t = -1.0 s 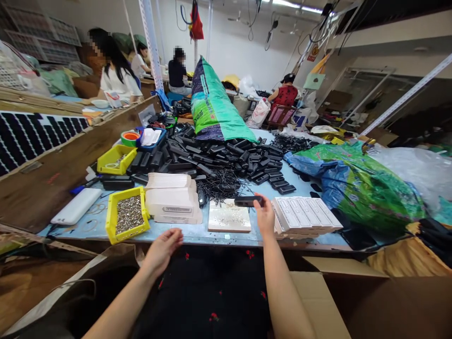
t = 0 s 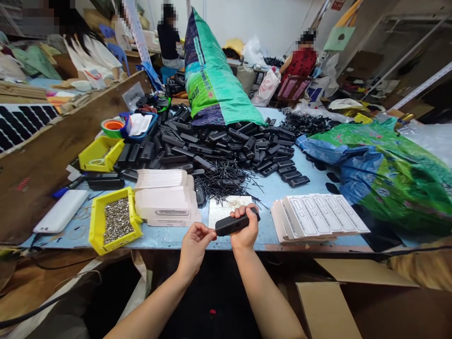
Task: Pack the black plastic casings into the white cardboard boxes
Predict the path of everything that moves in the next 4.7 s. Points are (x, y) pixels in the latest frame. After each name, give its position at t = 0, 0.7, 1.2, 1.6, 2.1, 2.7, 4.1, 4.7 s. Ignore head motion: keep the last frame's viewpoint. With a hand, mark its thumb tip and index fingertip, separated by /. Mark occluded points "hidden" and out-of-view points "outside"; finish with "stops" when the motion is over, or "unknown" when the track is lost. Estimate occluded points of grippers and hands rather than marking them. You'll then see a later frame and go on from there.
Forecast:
black plastic casing: (235, 223) (240, 215) (239, 214) (239, 212) (239, 212) (240, 211) hidden hidden
white cardboard box: (169, 214) (169, 214) (173, 219) (187, 247) (197, 236) (185, 241) (199, 222) (196, 215)
left hand: (217, 233)/(207, 233) (167, 224)/(171, 212) (171, 225)/(177, 215) (199, 245)/(202, 219) (206, 243)/(199, 213) (179, 223)/(179, 212) (199, 231)/(199, 206) (200, 224)/(193, 204)
right hand: (248, 209)/(249, 211) (245, 202)/(249, 202) (245, 202)/(248, 199) (196, 233)/(196, 223) (205, 230)/(198, 218) (241, 223)/(231, 215) unknown

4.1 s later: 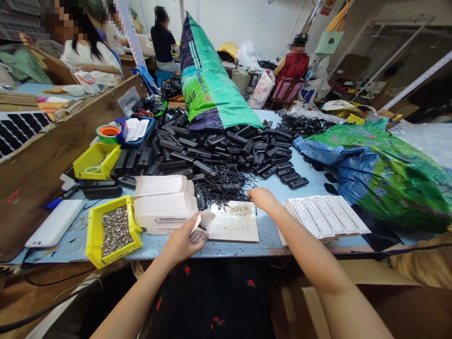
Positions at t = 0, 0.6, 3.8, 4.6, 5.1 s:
black plastic casing: hidden hidden (230, 187) (231, 225) (235, 228)
left hand: (201, 238)/(200, 212) (201, 231)/(194, 210) (151, 225)/(149, 224) (210, 235)/(204, 232) (205, 240)/(199, 230)

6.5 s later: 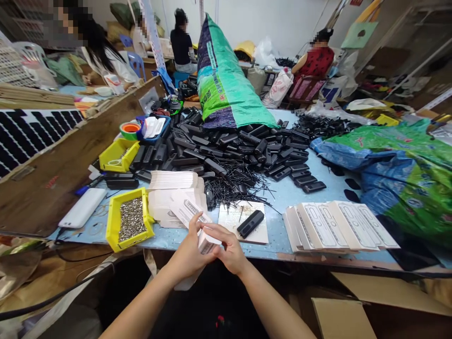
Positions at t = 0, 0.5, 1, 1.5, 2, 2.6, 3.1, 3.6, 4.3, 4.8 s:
black plastic casing: (250, 223) (249, 223) (220, 228) (193, 225) hidden hidden hidden hidden hidden hidden
white cardboard box: (206, 242) (191, 250) (194, 230) (191, 233) (201, 225) (201, 228) (205, 231) (344, 220) hidden hidden
left hand: (217, 253)/(204, 215) (186, 229)/(185, 214) (186, 226)/(193, 224) (202, 240)/(191, 218) (207, 235)/(198, 210) (208, 234)/(194, 203) (210, 229)/(195, 204) (139, 215)/(142, 212) (140, 212)/(141, 217) (173, 223)/(174, 220)
right hand: (213, 240)/(205, 228) (250, 233)/(237, 221) (215, 236)/(224, 220) (238, 215)/(234, 215) (213, 220)/(211, 217) (202, 225)/(197, 219) (194, 245)/(199, 216) (312, 211)/(316, 200) (248, 187)/(249, 175) unknown

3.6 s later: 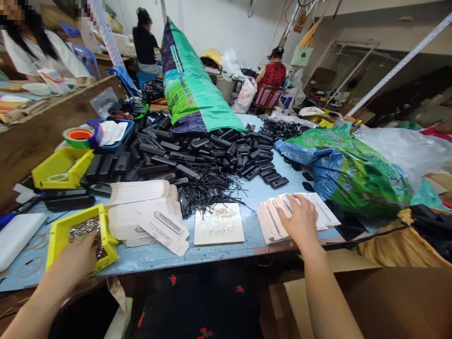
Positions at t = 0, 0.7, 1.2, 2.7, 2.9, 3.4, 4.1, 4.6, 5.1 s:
black plastic casing: hidden (219, 180) hidden (227, 217) (225, 219) (223, 220) (223, 220) (227, 221) (189, 241)
white cardboard box: (164, 228) (164, 228) (164, 228) (158, 227) (157, 225) (162, 268) (183, 256) (154, 244) (185, 247)
left hand: (96, 239)/(100, 235) (96, 235)/(99, 241) (140, 241)/(142, 237) (163, 237)/(173, 221) (156, 231)/(167, 214) (177, 257)/(183, 237) (197, 256)/(180, 217) (146, 237)/(149, 228) (187, 255)/(179, 231)
right hand: (277, 205)/(280, 194) (223, 189)/(223, 177) unknown

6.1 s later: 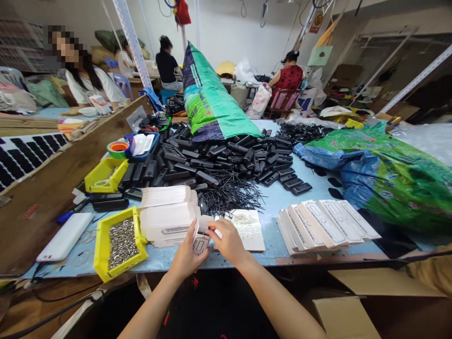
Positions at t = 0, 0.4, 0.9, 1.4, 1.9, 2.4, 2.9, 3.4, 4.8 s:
black plastic casing: hidden hidden hidden hidden (203, 171) (220, 219) (240, 219) (227, 225) (249, 228)
white cardboard box: (201, 236) (201, 237) (213, 244) (349, 217) hidden hidden hidden hidden hidden
left hand: (205, 247)/(197, 221) (209, 244)/(195, 215) (200, 232)/(193, 215) (129, 236)/(131, 232) (126, 237)/(125, 238) (201, 232)/(197, 231) (193, 235)/(188, 235) (204, 234)/(196, 234) (174, 239)/(180, 227)
right hand: (210, 229)/(208, 225) (203, 236)/(198, 230) (215, 272)/(224, 223) (345, 199)/(351, 194) (209, 165)/(212, 168) (227, 206)/(228, 205) (229, 229)/(230, 212) (242, 208)/(241, 208) (245, 217)/(249, 210)

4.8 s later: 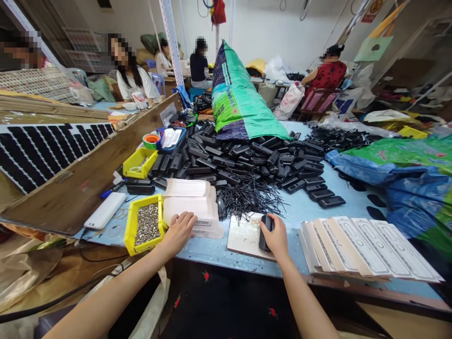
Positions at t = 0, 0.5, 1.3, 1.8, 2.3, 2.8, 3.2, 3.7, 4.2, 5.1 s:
black plastic casing: (266, 233) (267, 231) (267, 231) (255, 242) (218, 248) hidden hidden hidden hidden hidden
white cardboard box: (198, 225) (211, 257) (222, 253) (203, 239) (219, 250) (229, 236) (227, 240) (229, 234) (413, 248) hidden
left hand: (190, 229)/(197, 219) (220, 260)/(225, 243) (232, 262)/(222, 221) (192, 230)/(196, 222) (223, 256)/(215, 231) (230, 248)/(226, 219) (228, 248)/(225, 225) (229, 239)/(215, 214) unknown
right hand: (262, 220)/(267, 214) (219, 245)/(218, 231) (229, 254)/(220, 239) (256, 243)/(262, 225) (249, 217)/(244, 217) (262, 209)/(262, 205) (234, 230)/(229, 220) (220, 262)/(228, 225) (421, 239)/(424, 231) (247, 179)/(246, 174)

